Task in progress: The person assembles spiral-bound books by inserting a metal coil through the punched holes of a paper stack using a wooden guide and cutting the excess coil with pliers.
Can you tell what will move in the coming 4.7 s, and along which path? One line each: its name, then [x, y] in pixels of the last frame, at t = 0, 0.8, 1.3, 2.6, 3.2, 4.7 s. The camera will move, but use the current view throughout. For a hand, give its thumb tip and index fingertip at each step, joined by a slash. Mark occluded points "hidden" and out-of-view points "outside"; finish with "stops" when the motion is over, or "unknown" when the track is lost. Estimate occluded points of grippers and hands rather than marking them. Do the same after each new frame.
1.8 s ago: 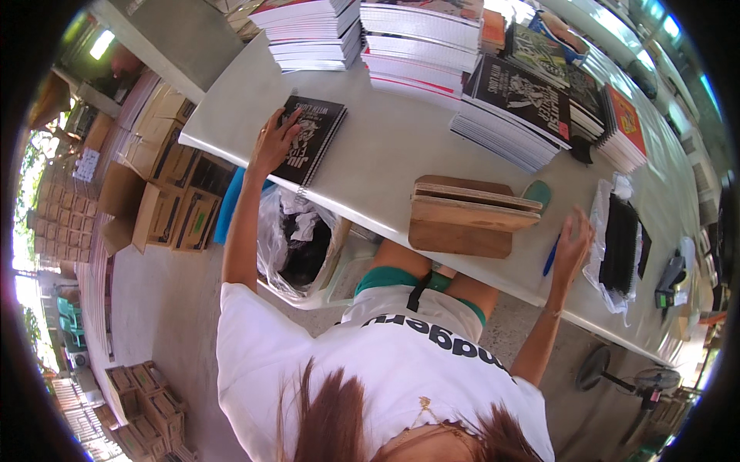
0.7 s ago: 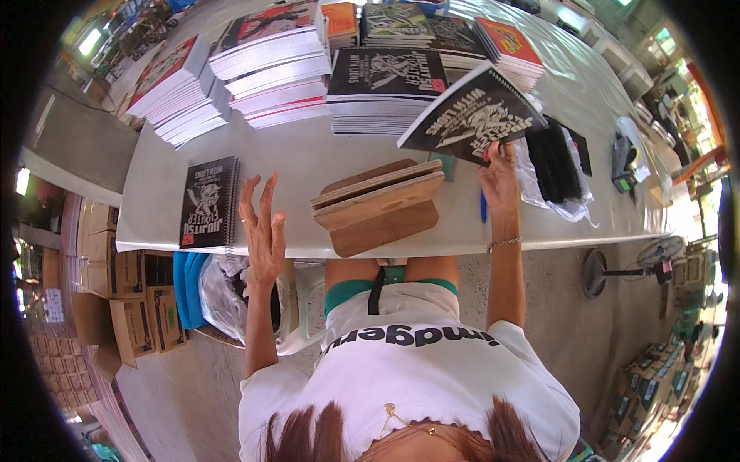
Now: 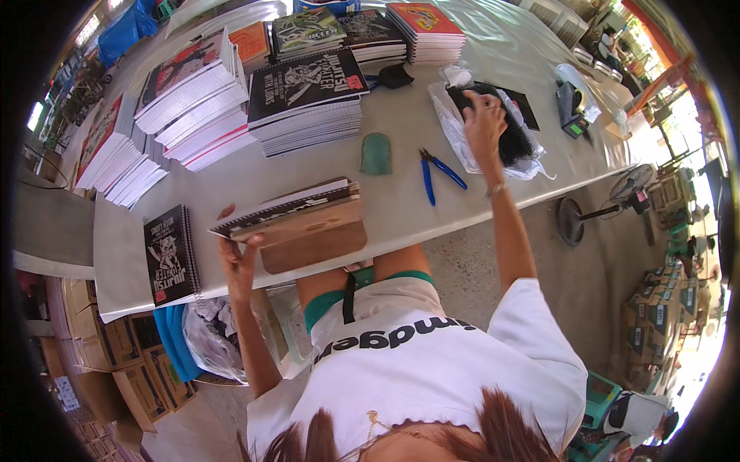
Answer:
black spiral coil: hidden hidden hidden [387, 173] [383, 176] [394, 187]
left hand: [265, 229]/[235, 202] [216, 217]/[219, 184] [202, 229]/[204, 197] [357, 184]/[337, 180] [358, 191]/[343, 185] [360, 192]/[351, 180]
right hand: [469, 114]/[471, 97] [479, 98]/[479, 94] [475, 108]/[475, 100] [377, 183]/[368, 166] [375, 185]/[369, 170] [384, 171]/[369, 145]

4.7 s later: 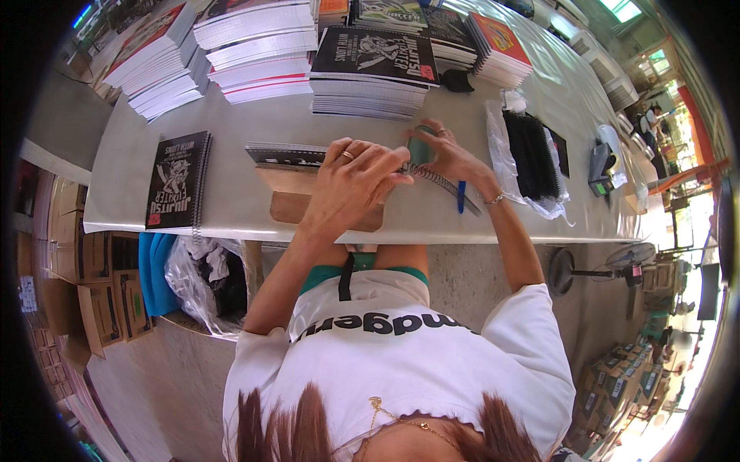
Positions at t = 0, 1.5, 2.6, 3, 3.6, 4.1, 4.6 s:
black Jiu-Jitsu Fighter notebook: [321, 158] [329, 163] [333, 161] [333, 163] [332, 158] [337, 156] [335, 167]
wooden binding guide: [324, 194] [329, 197] [333, 199] [338, 203] [337, 200] [339, 196] [338, 204]
black spiral coil: [437, 181] [422, 177] [409, 176] [408, 181] [390, 160] [386, 155] [368, 172]
green rubber pad: [421, 146] [410, 167] [393, 155] [379, 153] [358, 141] [355, 142] [319, 151]
left hand: [402, 175]/[398, 162] [383, 180]/[351, 160] [376, 174]/[355, 141] [364, 172]/[342, 132] [342, 156]/[301, 125] [334, 159]/[293, 129] [319, 157]/[285, 131]
right hand: [418, 164]/[411, 134] [408, 164]/[382, 157] [398, 168]/[373, 147] [375, 159]/[366, 135] [368, 137]/[359, 126] [358, 144]/[348, 131] [335, 151]/[324, 131]

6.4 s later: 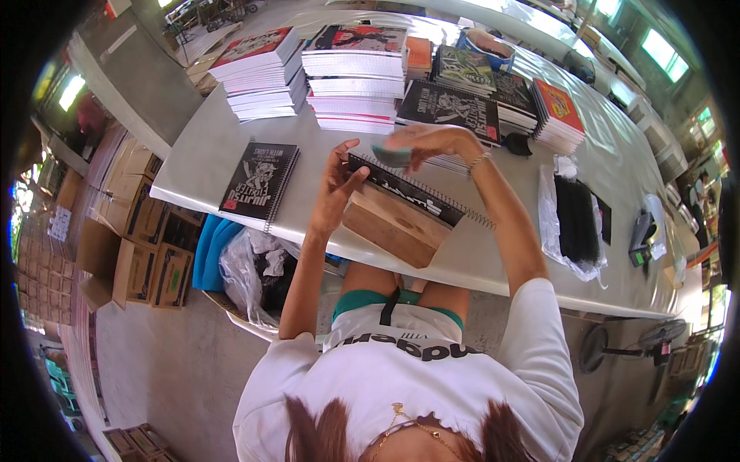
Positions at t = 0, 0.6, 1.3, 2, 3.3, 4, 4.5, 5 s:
black Jiu-Jitsu Fighter notebook: [405, 192] [407, 192] [431, 199] [433, 199] [244, 172] [261, 182] stops
wooden binding guide: [397, 226] [399, 226] [425, 227] [429, 227] [421, 220] stops
black spiral coil: [425, 189] [419, 187] [441, 194] [444, 192] [271, 180] [284, 189] stops
green rubber pad: [392, 155] [418, 172] [515, 197] stops
blue-handled pliers: hidden hidden [522, 243] [391, 229] [508, 234] stops
left hand: [367, 169]/[357, 142] [370, 177]/[363, 154] [386, 196]/[386, 188] [376, 200]/[386, 185] [206, 197]/[205, 195] [222, 200]/[220, 200] [228, 208]/[219, 198] [233, 217]/[223, 197]
right hand: [403, 157]/[406, 151] [416, 174]/[414, 171] [506, 250]/[528, 230] [384, 247]/[391, 208] [497, 203]/[496, 192] [383, 236]/[373, 233] [285, 203]/[286, 183] [287, 206]/[285, 182]

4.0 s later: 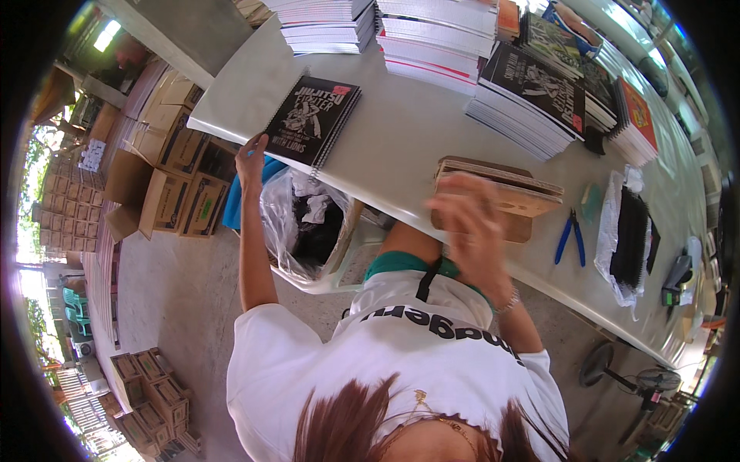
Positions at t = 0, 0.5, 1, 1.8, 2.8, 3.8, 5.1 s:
black Jiu-Jitsu Fighter notebook: [535, 87] [535, 87] [535, 87] [535, 87] [603, 163] [460, 176] [474, 161]
left hand: [265, 136]/[262, 135] [270, 145]/[261, 133] [275, 156]/[266, 133] [274, 160]/[266, 139] [383, 147]/[391, 130] [445, 182]/[429, 135] [434, 119]/[423, 90]
right hand: [447, 210]/[437, 204] [335, 146]/[340, 125] [337, 150]/[339, 124] [341, 176]/[337, 131] [608, 194]/[619, 187] [581, 217]/[591, 197] [616, 207]/[625, 201]

